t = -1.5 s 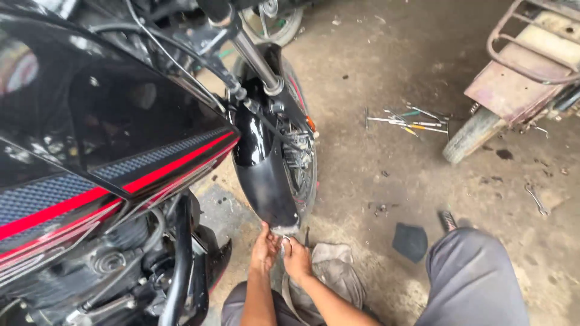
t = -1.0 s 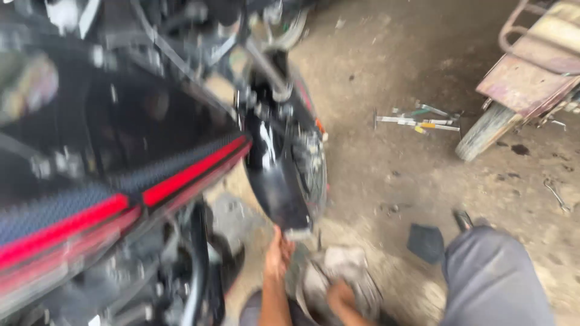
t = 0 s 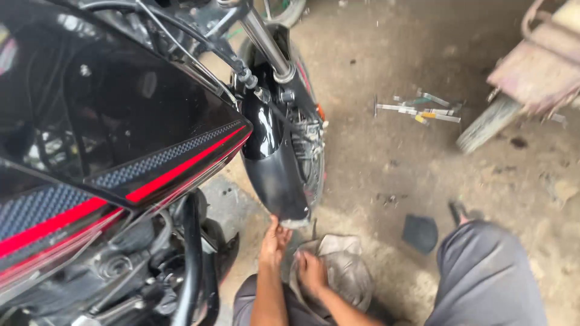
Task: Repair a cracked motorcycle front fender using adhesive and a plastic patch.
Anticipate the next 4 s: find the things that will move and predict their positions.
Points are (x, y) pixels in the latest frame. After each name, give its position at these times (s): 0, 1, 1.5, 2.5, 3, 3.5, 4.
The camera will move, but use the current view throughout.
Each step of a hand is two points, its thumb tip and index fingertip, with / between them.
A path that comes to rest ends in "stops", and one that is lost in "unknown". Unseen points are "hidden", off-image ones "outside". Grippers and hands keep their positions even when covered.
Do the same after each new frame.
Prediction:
flat metal blade piece: (300, 259) (292, 240) (295, 241) hidden hidden (292, 240) (294, 236)
right hand: (298, 259)/(298, 262) (290, 235)/(289, 240) (293, 245)/(292, 251) (308, 253)/(310, 256) (297, 250)/(298, 250) (295, 242)/(299, 249) (297, 236)/(300, 241)

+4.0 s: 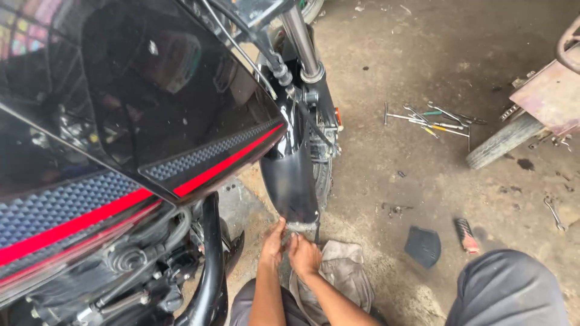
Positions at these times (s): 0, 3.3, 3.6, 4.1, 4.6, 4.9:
dark grey plastic patch: (422, 246) (422, 246) (422, 246) (422, 246) (422, 246) (389, 285)
small white glue bottle: hidden outside (467, 301) (395, 286) (426, 241) (450, 253)
left hand: (282, 215)/(287, 222) (319, 272)/(322, 265) (442, 305)/(440, 286) (396, 288)/(397, 282) (372, 268)/(372, 262) (389, 268)/(377, 250)
right hand: (297, 237)/(300, 242) outside (462, 311)/(459, 293) (382, 302)/(387, 292) (413, 246)/(414, 235) (437, 256)/(438, 244)

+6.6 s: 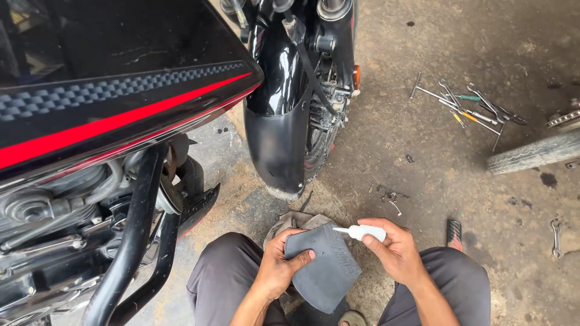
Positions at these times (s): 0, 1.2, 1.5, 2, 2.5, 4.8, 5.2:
dark grey plastic patch: (323, 266) (326, 268) (326, 268) (325, 266) (323, 267) (334, 235) (324, 253)
small white glue bottle: (365, 233) (365, 229) (365, 230) (364, 232) (363, 236) (282, 223) (280, 242)
beige cloth rag: (295, 225) (295, 225) (295, 225) (295, 225) (295, 225) (295, 225) (306, 253)
left hand: (316, 255)/(312, 238) (319, 252)/(317, 237) (319, 252)/(317, 237) (320, 252)/(318, 237) (318, 252)/(317, 238) (292, 242)/(288, 238) (294, 237)/(282, 249)
right hand: (364, 242)/(361, 225) (361, 235)/(362, 222) (360, 236)/(361, 223) (359, 238)/(364, 225) (356, 241)/(365, 226) (334, 262)/(334, 245) (343, 244)/(349, 231)

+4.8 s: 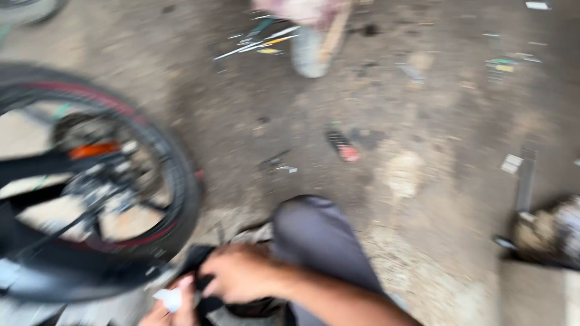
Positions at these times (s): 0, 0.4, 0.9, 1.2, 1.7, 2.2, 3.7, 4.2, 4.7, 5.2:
dark grey plastic patch: (199, 270) (196, 295) (187, 312) (190, 309) (181, 305) (199, 302) (199, 302) hidden hidden hidden
small white glue bottle: (169, 298) (185, 310) (184, 323) (189, 322) (189, 313) (216, 299) (237, 261) (337, 300) outside outside
flat metal blade piece: hidden hidden (265, 258) (270, 257) (276, 255) (227, 232) (208, 249) outside outside outside
beige cloth rag: (254, 237) (260, 264) (246, 262) (230, 270) (230, 270) (230, 270) (230, 270) (230, 270) hidden hidden
left hand: (192, 300)/(189, 299) (192, 293)/(194, 311) (191, 302)/(192, 316) (197, 301)/(195, 325) (198, 294)/(197, 308) (217, 291)/(219, 297) (243, 257)/(247, 255) (349, 292)/(348, 289) outside outside
right hand: (207, 296)/(202, 280) (251, 243)/(251, 226) outside/(244, 325) (270, 254)/(267, 246) (291, 255)/(299, 250) (267, 224)/(266, 224) (266, 227)/(266, 226) outside/(450, 315) outside outside

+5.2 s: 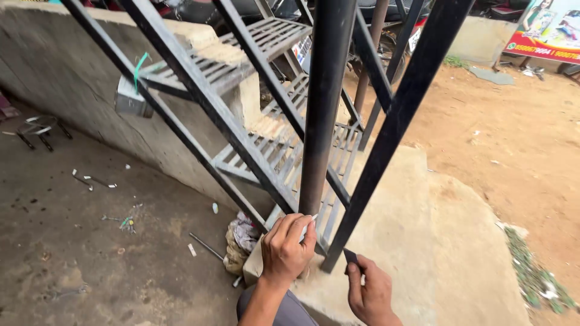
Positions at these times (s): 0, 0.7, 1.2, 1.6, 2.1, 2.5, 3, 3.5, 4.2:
small white glue bottle: (304, 231) (317, 231) (319, 239) (309, 253) (323, 242) (319, 236) (317, 241) (321, 260) (328, 288)
flat metal blade piece: (351, 257) (328, 228) (326, 238) (331, 246) (334, 236) (343, 244) (329, 236) (363, 273) (321, 262)
left hand: (311, 224)/(308, 220) (318, 231)/(317, 232) (318, 240)/(316, 243) (319, 244)/(316, 241) (325, 240)/(320, 240) (326, 232)/(320, 228) (323, 236)/(319, 233) (326, 253)/(320, 250) (323, 279)/(326, 280)
right hand: (353, 262)/(354, 256) (329, 229)/(334, 227) (329, 241)/(334, 237) (329, 244)/(335, 244) (334, 235)/(342, 235) (341, 241)/(345, 238) (332, 236)/(337, 231) (357, 269)/(358, 268) (320, 301)/(317, 284)

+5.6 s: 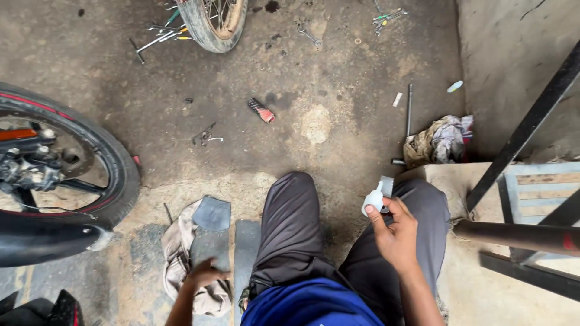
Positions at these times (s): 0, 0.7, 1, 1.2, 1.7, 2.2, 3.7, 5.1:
dark grey plastic patch: (212, 214) (212, 214) (212, 214) (212, 210) (174, 240) (117, 314) (146, 289) (146, 289)
small white glue bottle: (372, 202) (351, 200) (360, 197) (371, 195) (269, 158) (139, 244) (181, 211) (203, 190)
flat metal blade piece: (386, 186) (360, 183) (365, 175) (378, 172) (267, 126) (124, 222) (166, 188) (189, 165)
left hand: (224, 264)/(216, 254) (241, 307)/(219, 289) (227, 243)/(215, 249) (217, 213)/(207, 230) (179, 242)/(175, 238) (134, 312)/(124, 289) (175, 295)/(110, 299) (163, 294)/(131, 314)
right hand: (369, 205)/(375, 198) (346, 211)/(348, 202) (357, 204)/(359, 195) (370, 200)/(373, 190) (271, 170)/(271, 158) (153, 246)/(133, 230) (186, 219)/(175, 203) (207, 200)/(196, 183)

